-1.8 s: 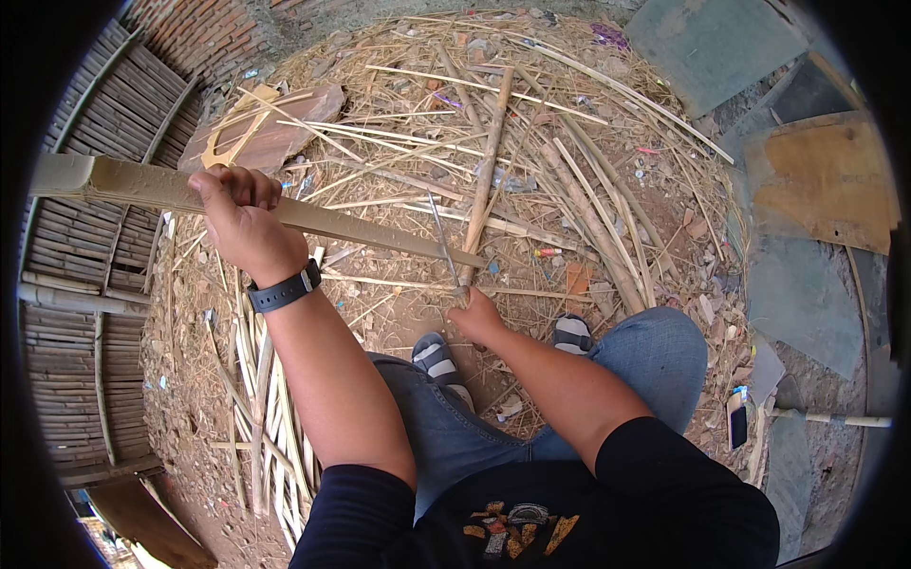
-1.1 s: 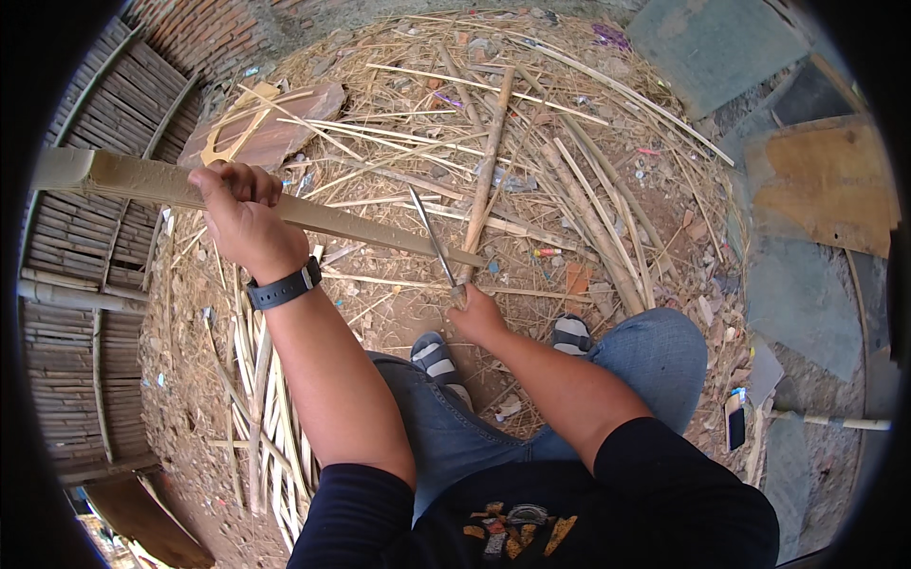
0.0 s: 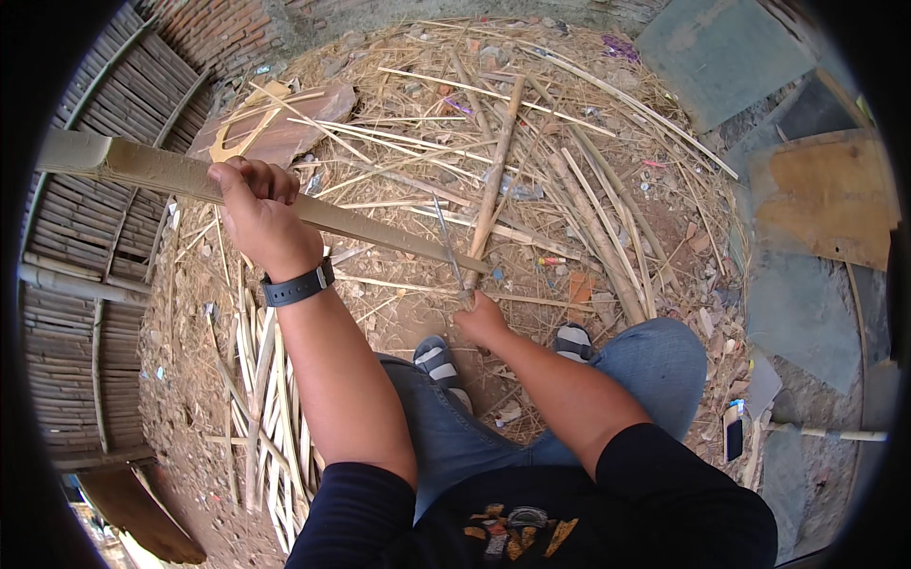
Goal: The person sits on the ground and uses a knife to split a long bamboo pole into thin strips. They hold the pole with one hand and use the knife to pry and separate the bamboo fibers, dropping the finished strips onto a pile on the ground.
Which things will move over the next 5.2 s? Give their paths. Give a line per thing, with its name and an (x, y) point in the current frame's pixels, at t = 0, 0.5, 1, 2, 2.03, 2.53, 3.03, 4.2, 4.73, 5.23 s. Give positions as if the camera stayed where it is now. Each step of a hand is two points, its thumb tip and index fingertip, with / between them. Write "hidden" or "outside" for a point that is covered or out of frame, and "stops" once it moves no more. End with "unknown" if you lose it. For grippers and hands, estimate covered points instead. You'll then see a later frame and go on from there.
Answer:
long split bamboo slat: (309, 209) (309, 209) (311, 205) (310, 207) (310, 207) (357, 201) (361, 199) (329, 208) (337, 206) (341, 204)
long-bladed knife: (451, 255) (450, 254) (456, 256) (444, 250) (444, 250) (456, 255) (450, 246) (451, 252) (441, 243) (442, 238)
left hand: (211, 164)/(250, 169) (211, 163)/(250, 168) (214, 158)/(251, 163) (214, 160)/(253, 170) (214, 160)/(253, 170) (274, 143)/(309, 157) (275, 143)/(311, 159) (237, 154)/(277, 170) (240, 150)/(285, 165) (245, 148)/(290, 163)

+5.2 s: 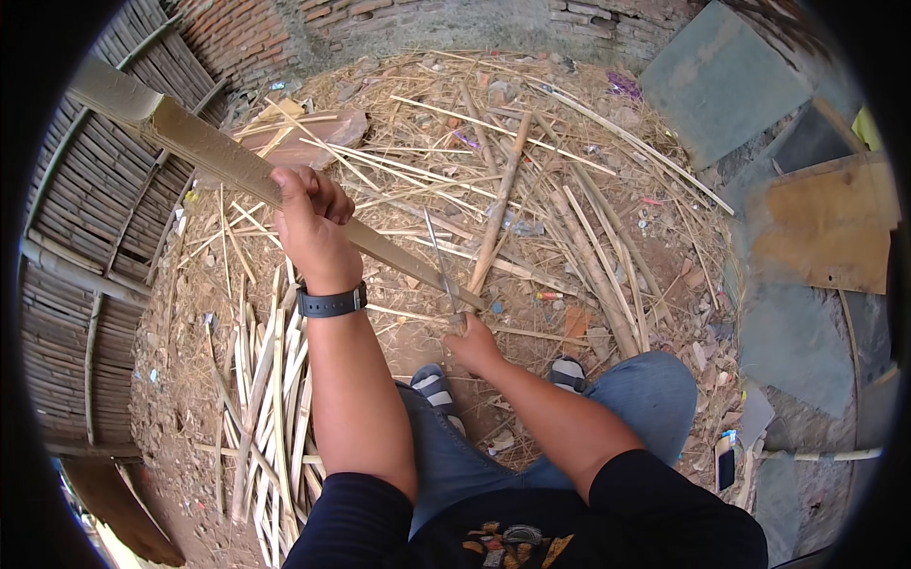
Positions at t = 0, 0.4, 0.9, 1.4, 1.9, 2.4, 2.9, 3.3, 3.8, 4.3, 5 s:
long-bladed knife: (444, 270) (443, 272) (444, 269) (446, 274) (450, 279) (452, 278) (449, 279) (448, 279) (423, 261) (436, 263) (444, 275)

